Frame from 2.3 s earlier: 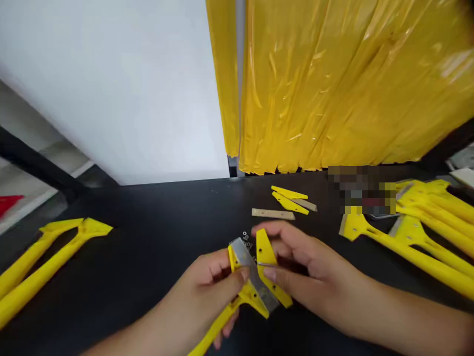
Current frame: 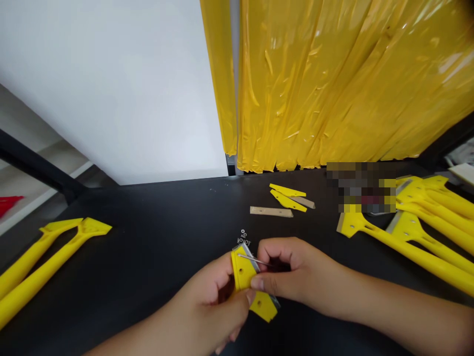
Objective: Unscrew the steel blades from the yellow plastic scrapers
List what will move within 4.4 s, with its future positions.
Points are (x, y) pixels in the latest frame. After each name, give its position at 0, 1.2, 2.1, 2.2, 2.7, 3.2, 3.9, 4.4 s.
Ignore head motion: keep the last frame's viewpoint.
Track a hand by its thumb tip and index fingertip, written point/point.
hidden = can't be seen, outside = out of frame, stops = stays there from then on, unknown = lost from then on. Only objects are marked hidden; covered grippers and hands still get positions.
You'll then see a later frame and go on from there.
yellow plastic scraper with steel blade: (234, 299) (216, 277) (205, 265) (204, 266) (208, 271) (217, 285) (217, 282) (205, 274)
yellow plastic clamp plate: (252, 285) (240, 252) (212, 228) (212, 229) (217, 232) (230, 246) (227, 242) (218, 233)
small screwdriver with dark red handle: (272, 265) (285, 253) (286, 248) (286, 247) (283, 242) (289, 247) (289, 253) (296, 242)
left hand: (261, 287)/(260, 284) (236, 268)/(212, 219) (219, 230)/(224, 261) (221, 230)/(225, 261) (224, 235)/(225, 263) (231, 242)/(236, 282) (232, 239)/(233, 279) (224, 234)/(222, 273)
right hand: (247, 296)/(268, 284) (256, 266)/(264, 270) (277, 232)/(252, 221) (276, 242)/(249, 233) (271, 236)/(261, 235) (258, 247)/(265, 252) (263, 251)/(276, 263) (271, 219)/(260, 233)

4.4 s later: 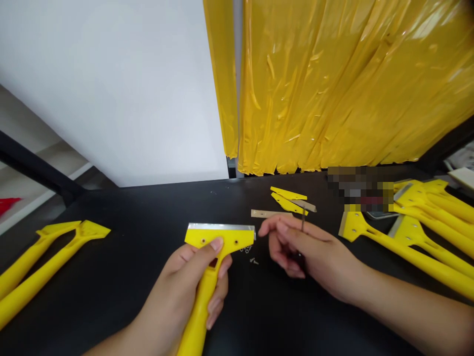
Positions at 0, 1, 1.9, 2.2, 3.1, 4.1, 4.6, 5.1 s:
yellow plastic scraper with steel blade: (207, 280) (201, 272) (203, 271) (205, 270) (205, 270) (209, 280) (215, 291) (216, 291)
yellow plastic clamp plate: (220, 237) (214, 232) (214, 231) (214, 231) (216, 232) (223, 240) (231, 249) (232, 249)
small screwdriver with dark red handle: (300, 247) (284, 218) (286, 251) (291, 247) (294, 235) (294, 256) (295, 261) (293, 265)
small steel screw: (252, 260) (252, 260) (252, 260) (258, 254) (261, 243) (258, 261) (244, 255) (245, 255)
small steel screw: (256, 263) (256, 263) (256, 263) (261, 259) (267, 243) stops
left hand: (226, 238)/(225, 279) (221, 232)/(218, 268) (223, 231)/(222, 264) (224, 232)/(222, 265) (225, 233)/(223, 267) (232, 237)/(223, 275) (237, 245)/(227, 283) (238, 245)/(227, 284)
right hand: (274, 223)/(263, 237) (288, 217)/(285, 218) (285, 258)/(286, 258) (288, 250)/(290, 253) (293, 236)/(297, 240) (293, 262)/(295, 264) (304, 269)/(294, 265) (306, 276)/(296, 276)

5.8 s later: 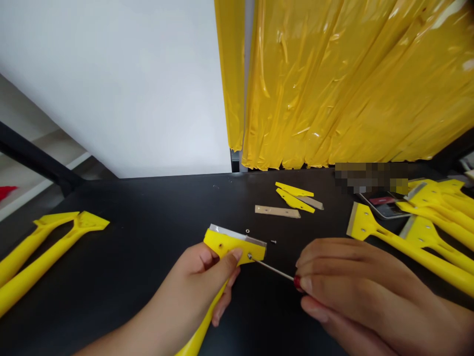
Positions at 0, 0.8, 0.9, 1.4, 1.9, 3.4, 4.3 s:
small screwdriver with dark red handle: (300, 284) (299, 273) (297, 270) (298, 269) (299, 263) (299, 267) (292, 268)
right hand: (313, 281)/(311, 309) (305, 277)/(319, 296) (305, 278)/(316, 292) (306, 272)/(318, 291) (309, 267)/(304, 276) (304, 263)/(312, 279) (300, 273)/(317, 296)

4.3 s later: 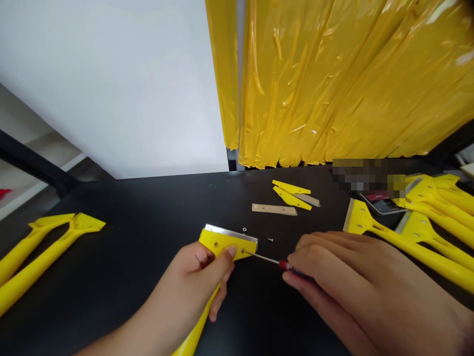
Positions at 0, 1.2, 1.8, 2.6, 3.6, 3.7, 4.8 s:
yellow plastic scraper with steel blade: (214, 292) (208, 265) (209, 258) (233, 320) (245, 317) (246, 320) (232, 321)
yellow plastic clamp plate: (228, 244) (220, 227) (223, 217) (265, 283) (276, 296) (275, 294) (272, 278)
small screwdriver with dark red handle: (287, 265) (316, 251) (308, 233) (303, 221) hidden hidden hidden
small steel screw: (244, 251) (236, 231) (237, 221) (284, 303) (292, 316) (293, 315) (288, 298)
left hand: (239, 246)/(223, 284) (223, 229)/(227, 258) (216, 223)/(229, 227) (262, 283)/(264, 304) (265, 298)/(265, 266) (265, 297)/(263, 259) (267, 281)/(259, 266)
right hand: (294, 271)/(311, 293) (314, 262)/(323, 265) (272, 243)/(245, 232) (271, 264)/(268, 264) (283, 273)/(261, 262) (280, 265)/(257, 258) (278, 255)/(256, 258)

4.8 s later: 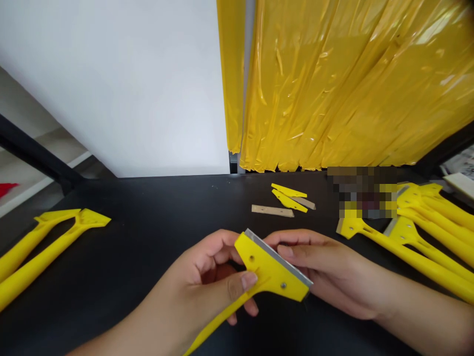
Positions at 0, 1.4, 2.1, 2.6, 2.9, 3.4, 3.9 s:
yellow plastic scraper with steel blade: (234, 305) (216, 254) stops
yellow plastic clamp plate: (270, 269) (235, 219) stops
small screwdriver with dark red handle: hidden (296, 211) (291, 223) (296, 227) (295, 228) (296, 227) (297, 231)
small steel screw: (284, 286) (246, 225) stops
small steel screw: hidden (269, 235) (269, 239) (274, 242) (276, 242) (276, 246) (275, 247)
left hand: (266, 270)/(258, 259) (227, 226)/(229, 223) stops
right hand: (276, 248)/(256, 251) (291, 216)/(287, 213) (288, 217)/(285, 215) (292, 223)/(289, 220) (288, 225)/(284, 223) (290, 223)/(285, 219) (293, 226)/(287, 221)

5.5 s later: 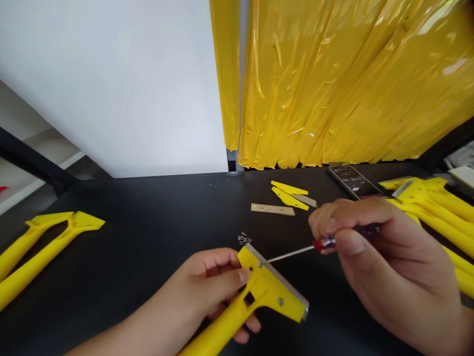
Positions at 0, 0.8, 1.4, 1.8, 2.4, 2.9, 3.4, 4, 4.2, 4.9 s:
yellow plastic scraper with steel blade: (236, 315) (238, 322) (238, 321) (236, 325) (237, 310) (227, 292) (216, 288) (210, 275) (210, 278) (208, 283)
yellow plastic clamp plate: (269, 285) (273, 292) (273, 292) (272, 295) (263, 274) (246, 253) (235, 242) (227, 228) stops
small screwdriver with dark red handle: (321, 244) (310, 254) (311, 278) (313, 279) (296, 284) (292, 271) (287, 258) (275, 245) (277, 239) (278, 249)
small steel screw: (281, 302) (286, 310) (285, 310) (284, 315) (275, 288) (257, 261) hidden hidden hidden hidden
small steel screw: (261, 265) (255, 274) (255, 275) (252, 278) (249, 267) (239, 250) (231, 242) (221, 230) (223, 232) (223, 235)
left hand: (254, 267)/(260, 277) (259, 272)/(264, 283) (262, 273)/(255, 286) (262, 279)/(258, 288) (264, 269)/(252, 279) (250, 253)/(237, 268) (237, 245)/(223, 260) (225, 235)/(211, 248) (227, 236)/(214, 248) (225, 241)/(218, 250)
right hand: (336, 240)/(331, 237) (317, 253)/(319, 248) (318, 298)/(319, 288) (322, 296)/(323, 285) (308, 291)/(314, 311) (295, 276)/(307, 294) (293, 266)/(295, 276) (293, 252)/(279, 250) (289, 247)/(278, 239) (282, 258)/(280, 262)

